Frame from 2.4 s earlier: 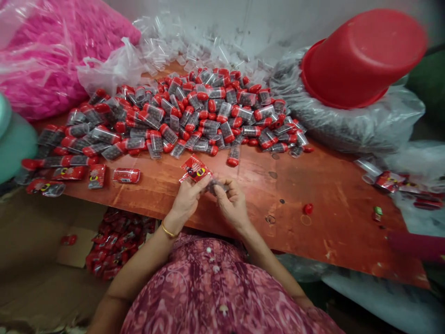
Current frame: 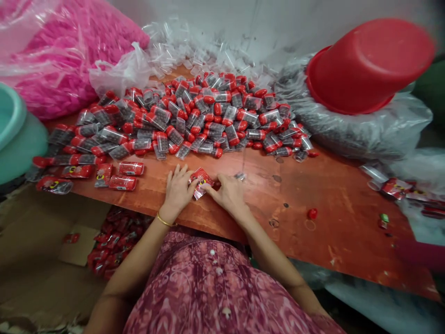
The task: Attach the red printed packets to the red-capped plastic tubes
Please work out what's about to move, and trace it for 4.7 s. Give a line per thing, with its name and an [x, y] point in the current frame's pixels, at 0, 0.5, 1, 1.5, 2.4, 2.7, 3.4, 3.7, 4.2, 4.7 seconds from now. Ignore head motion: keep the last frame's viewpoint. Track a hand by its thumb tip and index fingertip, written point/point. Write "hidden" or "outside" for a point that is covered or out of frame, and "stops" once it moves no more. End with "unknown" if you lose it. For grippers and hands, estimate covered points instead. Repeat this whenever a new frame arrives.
red-capped plastic tube: [238, 177] [238, 177] [238, 177] [234, 185] [247, 194] [239, 206] [232, 201] [229, 197] [227, 186] [223, 185]
red printed packet: [202, 183] [208, 176] [208, 180] [208, 180] [218, 184] [219, 182] [218, 187] [214, 180] [210, 174] [209, 171]
left hand: [198, 180]/[196, 173] [198, 179]/[195, 170] [214, 181]/[211, 182] [208, 171]/[205, 176] [221, 177]/[216, 182] [220, 176]/[216, 181] [218, 178]/[214, 183] [224, 184]/[217, 179] [222, 182]/[215, 179] [217, 182]/[217, 177]
right hand: [203, 184]/[214, 183] [219, 175]/[212, 177] [211, 181]/[210, 191] [233, 191]/[240, 186] [239, 199]/[240, 185] [235, 215]/[234, 195] [227, 208]/[227, 191] [223, 203]/[224, 184] [225, 190]/[222, 189] [224, 189]/[221, 187]

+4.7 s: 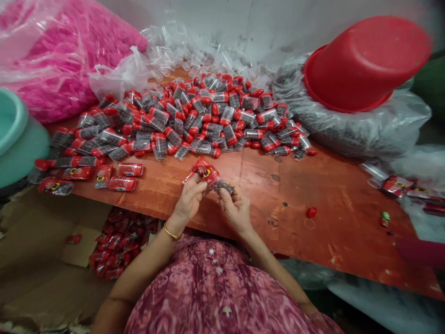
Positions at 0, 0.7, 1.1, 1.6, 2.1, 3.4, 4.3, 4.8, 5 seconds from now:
red-capped plastic tube: [220, 185] [219, 188] [220, 183] [217, 189] [217, 188] [125, 193] [119, 197] stops
red printed packet: [207, 172] [206, 174] [212, 169] [202, 178] [205, 179] [126, 193] [121, 197] stops
red printed packet: hidden hidden hidden hidden hidden [198, 183] [200, 184] [213, 173] [212, 176]
left hand: [214, 182]/[215, 177] [223, 180]/[220, 181] [218, 177]/[223, 182] [216, 178]/[217, 179] [217, 184]/[219, 180] [123, 195]/[117, 181] [198, 187]/[196, 173] [200, 175]/[198, 163] [202, 179]/[205, 174]
right hand: [222, 189]/[219, 187] [218, 194]/[216, 186] [224, 190]/[220, 187] [219, 194]/[214, 190] [216, 194]/[211, 190] [236, 145]/[227, 136] [205, 181]/[205, 186] [221, 170]/[215, 174] [216, 170]/[215, 181]

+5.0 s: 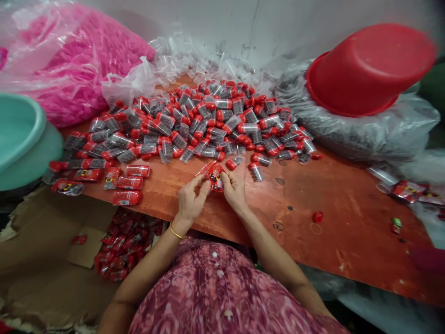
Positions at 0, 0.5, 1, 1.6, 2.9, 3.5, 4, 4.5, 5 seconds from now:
red-capped plastic tube: [235, 162] [235, 162] [235, 162] [232, 163] [229, 194] [229, 196] [230, 196] [228, 192] [221, 190]
red printed packet: [216, 178] [218, 173] [213, 175] [213, 179] [212, 179] [213, 180] [214, 182] [215, 181] [205, 176]
left hand: [207, 181]/[209, 176] [208, 171]/[206, 164] [217, 170]/[209, 181] [211, 169]/[206, 179] [212, 173]/[210, 185] [213, 172]/[208, 186] [214, 174]/[210, 187] [221, 182]/[217, 180] [218, 179]/[216, 179]
right hand: [220, 173]/[219, 183] [226, 165]/[228, 178] [221, 170]/[218, 180] [236, 169]/[237, 166] [237, 202]/[228, 187] [236, 204]/[230, 189] [237, 204]/[231, 190] [233, 201]/[231, 186] [224, 199]/[222, 185]

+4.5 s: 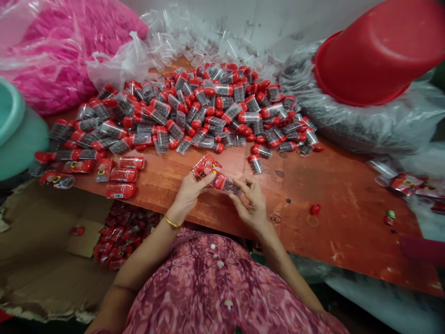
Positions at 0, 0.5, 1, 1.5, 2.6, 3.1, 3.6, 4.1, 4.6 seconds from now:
red printed packet: [213, 173] [202, 168] [204, 167] [210, 164] [210, 164] [208, 170] [209, 174] [229, 195] [234, 198]
left hand: [219, 175]/[215, 173] [216, 171]/[214, 172] [221, 173]/[220, 169] [216, 173]/[224, 179] [216, 177]/[222, 183] [223, 176]/[222, 176] [219, 181]/[220, 180] [232, 201]/[234, 190] [231, 203]/[232, 194]
right hand: [232, 195]/[229, 179] [222, 192]/[220, 178] [228, 187]/[224, 176] [228, 187]/[222, 183] [228, 187]/[221, 184] [226, 192]/[217, 188] [227, 193]/[220, 188] [237, 195]/[232, 194] [237, 204]/[230, 196]

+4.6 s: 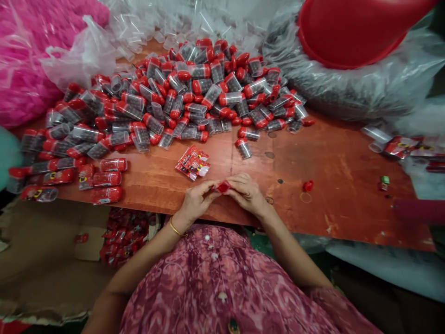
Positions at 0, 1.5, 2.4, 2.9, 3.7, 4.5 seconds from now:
red printed packet: [222, 187] [227, 183] [225, 183] [223, 182] [220, 181] [223, 170]
left hand: [220, 193]/[221, 184] [212, 191]/[215, 192] [225, 192]/[226, 180] [226, 189]/[224, 181] [224, 190]/[224, 184] [232, 186]/[227, 177]
right hand: [226, 193]/[219, 186] [217, 195]/[219, 193] [227, 191]/[224, 181] [233, 186]/[229, 188] [229, 188]/[225, 188] [233, 180]/[230, 181]

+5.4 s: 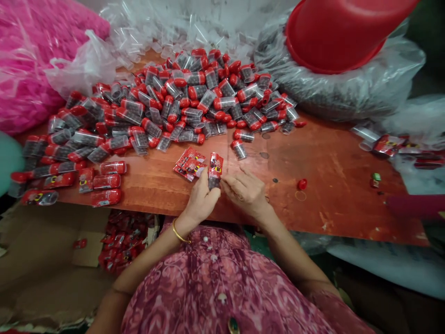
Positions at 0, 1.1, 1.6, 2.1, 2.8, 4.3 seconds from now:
red printed packet: [216, 169] hidden [211, 168] [219, 168] [223, 176] [205, 163]
right hand: [224, 183]/[219, 181] [223, 178]/[219, 178] [223, 175]/[220, 181] [231, 171]/[224, 182] [220, 185]/[218, 185] [230, 172]/[233, 170]

